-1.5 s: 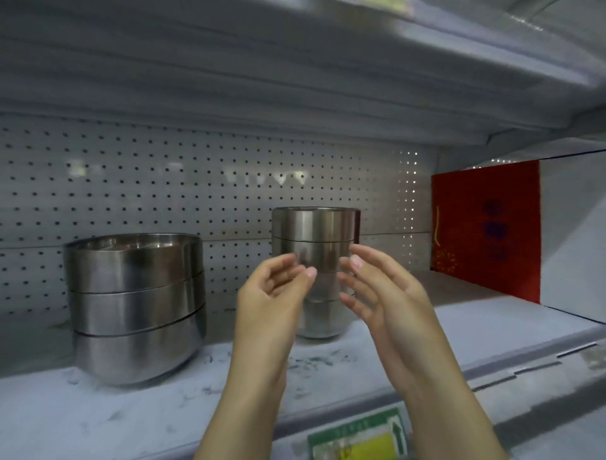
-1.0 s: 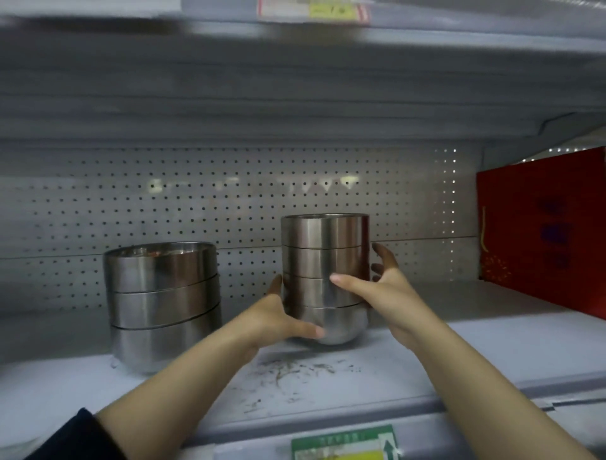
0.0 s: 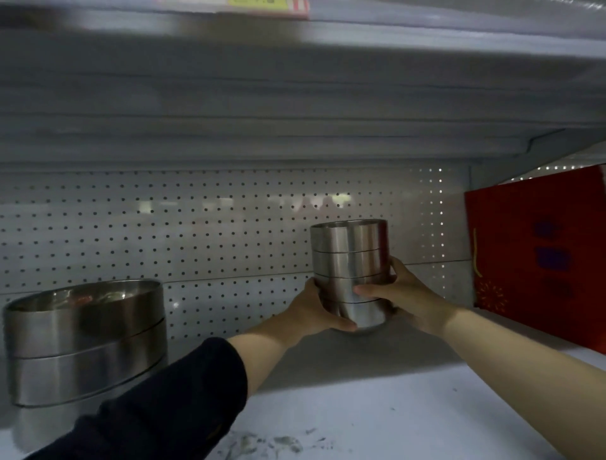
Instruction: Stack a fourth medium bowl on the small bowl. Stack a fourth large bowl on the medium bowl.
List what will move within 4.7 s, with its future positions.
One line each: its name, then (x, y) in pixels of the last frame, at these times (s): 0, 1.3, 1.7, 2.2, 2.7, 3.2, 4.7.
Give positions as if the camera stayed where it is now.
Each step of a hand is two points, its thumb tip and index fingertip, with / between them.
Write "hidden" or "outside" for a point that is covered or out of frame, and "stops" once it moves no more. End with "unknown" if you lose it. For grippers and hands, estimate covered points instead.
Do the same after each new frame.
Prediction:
stack of four straight-sided steel bowls: (351, 274) (360, 283) (357, 283) (357, 283) (357, 283) (357, 283) hidden
stack of three straight-sided steel bowls: (87, 360) (87, 360) (87, 360) (78, 369) (75, 370) (241, 296) (105, 363)
left hand: (356, 328)/(327, 283) (360, 333)/(333, 277) outside/(117, 417) (63, 452)/(81, 373) (71, 444)/(89, 371) (244, 341)/(235, 306) outside
right hand: (354, 296)/(364, 256) (366, 261)/(395, 232) (150, 311)/(198, 235) (35, 377)/(119, 307) (27, 366)/(118, 309) (236, 285)/(258, 261) outside

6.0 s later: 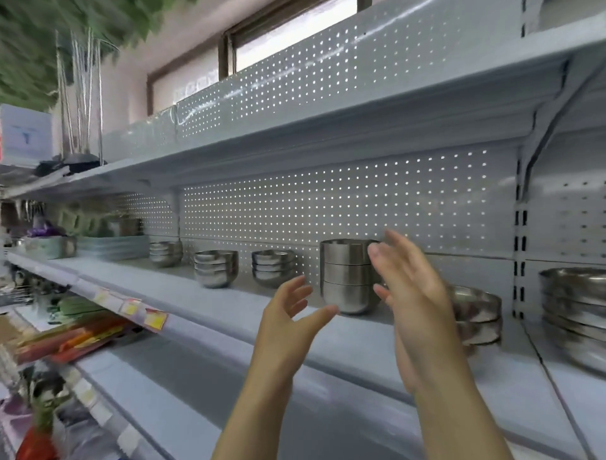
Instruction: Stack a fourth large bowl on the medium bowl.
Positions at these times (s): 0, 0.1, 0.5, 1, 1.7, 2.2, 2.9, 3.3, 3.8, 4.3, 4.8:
stack of three straight-sided steel bowls: (348, 276) (348, 276) (348, 276) (348, 276) (350, 275) (331, 238) outside hidden hidden outside outside
left hand: (336, 305)/(312, 271) (330, 298)/(309, 268) (319, 286)/(306, 260) (320, 300)/(307, 252) (336, 306)/(336, 262) (314, 278)/(316, 230) outside unknown
right hand: (381, 255)/(379, 222) (356, 250)/(364, 222) (318, 247)/(348, 230) (347, 225)/(376, 229) (359, 233)/(352, 255) (341, 195)/(344, 218) unknown

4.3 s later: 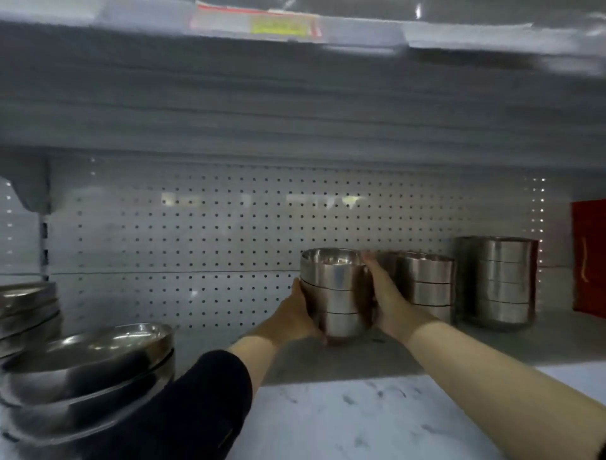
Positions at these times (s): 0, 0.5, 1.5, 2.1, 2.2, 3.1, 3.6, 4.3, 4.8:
stack of four small rounded steel bowls: (25, 321) (25, 321) (5, 337) (42, 334) (45, 334) (49, 333) (52, 331) (49, 333) (55, 331)
left hand: (332, 342)/(311, 280) (337, 333)/(317, 278) outside outside outside outside stops
right hand: (357, 253)/(357, 270) (358, 247)/(356, 265) outside outside outside outside outside outside outside

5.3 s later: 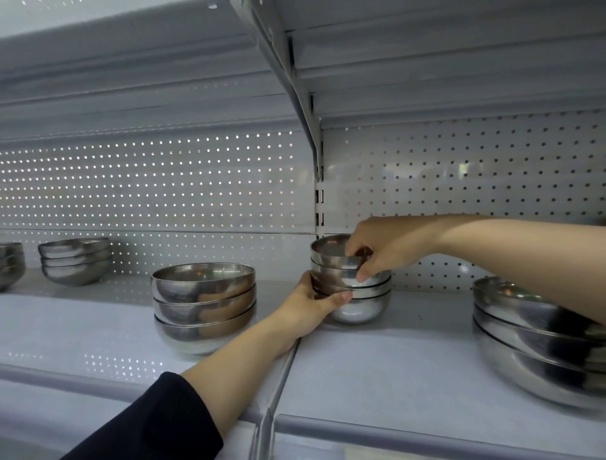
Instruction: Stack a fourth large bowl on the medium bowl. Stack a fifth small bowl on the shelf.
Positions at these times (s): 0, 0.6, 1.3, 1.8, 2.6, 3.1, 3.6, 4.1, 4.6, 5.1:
stack of four small rounded steel bowls: (351, 279) (351, 280) (352, 280) (356, 258) (419, 177) outside outside outside outside outside
left hand: (349, 289)/(332, 272) (354, 310)/(331, 274) (355, 314)/(336, 286) (354, 298)/(338, 278) (429, 224)/(412, 196) outside outside outside outside outside
right hand: (351, 277)/(370, 268) (372, 281)/(362, 262) (383, 289)/(360, 230) (395, 265)/(371, 209) (474, 189)/(440, 140) outside outside outside outside outside

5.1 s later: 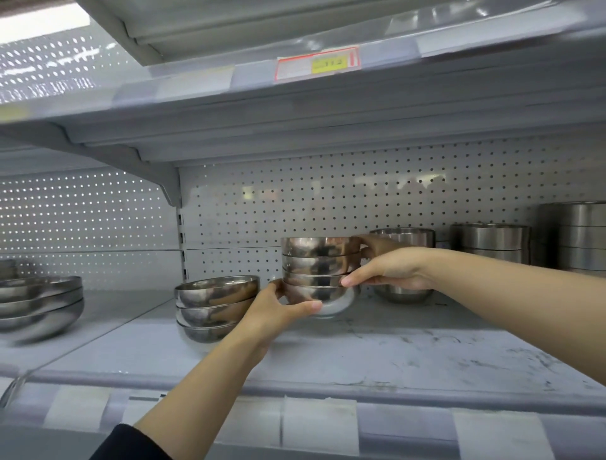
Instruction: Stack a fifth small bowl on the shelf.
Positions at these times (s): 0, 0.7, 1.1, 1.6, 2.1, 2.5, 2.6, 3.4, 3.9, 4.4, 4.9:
stack of four small rounded steel bowls: (321, 275) (327, 264) (322, 267) stops
stack of three rounded steel bowls: (217, 311) (217, 311) (217, 311) (217, 311) (217, 311) (217, 311) (217, 311) (200, 305) (198, 306) (226, 276) (245, 278)
left hand: (325, 301)/(305, 280) (331, 292)/(324, 276) (321, 294)/(322, 279) (321, 298)/(324, 281) (322, 291)/(315, 276) (187, 352)/(191, 332) (165, 338)/(161, 339) (179, 310)/(181, 300) (183, 335)/(189, 305) (211, 299)/(212, 283) (226, 303)/(232, 287)
right hand: (344, 287)/(331, 263) (341, 281)/(337, 247) (331, 280)/(330, 253) (329, 285)/(330, 256) (308, 263)/(333, 221) (207, 278)/(231, 243) (199, 289)/(225, 252) (192, 298)/(230, 263) (186, 299)/(236, 264) (222, 279)/(238, 262) (238, 277)/(254, 262)

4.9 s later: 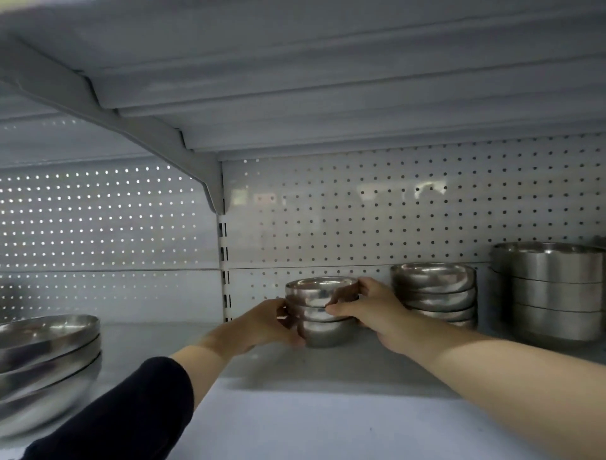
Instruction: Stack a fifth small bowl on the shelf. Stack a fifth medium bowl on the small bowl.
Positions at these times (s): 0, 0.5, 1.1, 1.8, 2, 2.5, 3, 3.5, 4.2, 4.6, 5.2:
stack of three rounded steel bowls: (323, 311) (321, 309) (321, 309) (321, 309) (321, 308) (336, 309) (337, 307) (338, 308) (349, 302) stops
stack of three rounded steel bowls: (44, 372) (44, 372) (44, 372) (44, 372) (44, 372) (44, 372) (44, 372) (44, 372) (44, 372) (44, 372) (166, 311)
left hand: (300, 347)/(302, 323) (291, 342)/(275, 297) outside (294, 319)/(281, 294) (302, 332)/(302, 305) (320, 334)/(319, 317) (327, 340)/(328, 327) (328, 336)/(326, 320) (171, 428)/(199, 337) outside (121, 364)/(127, 333)
right hand: (324, 313)/(336, 289) (319, 304)/(348, 251) (40, 401)/(137, 303) (307, 294)/(354, 271) (313, 306)/(343, 287) (329, 317)/(340, 299) (343, 310)/(365, 288) (350, 307)/(383, 286) (189, 302)/(247, 250) outside/(98, 302) (101, 323)/(169, 275)

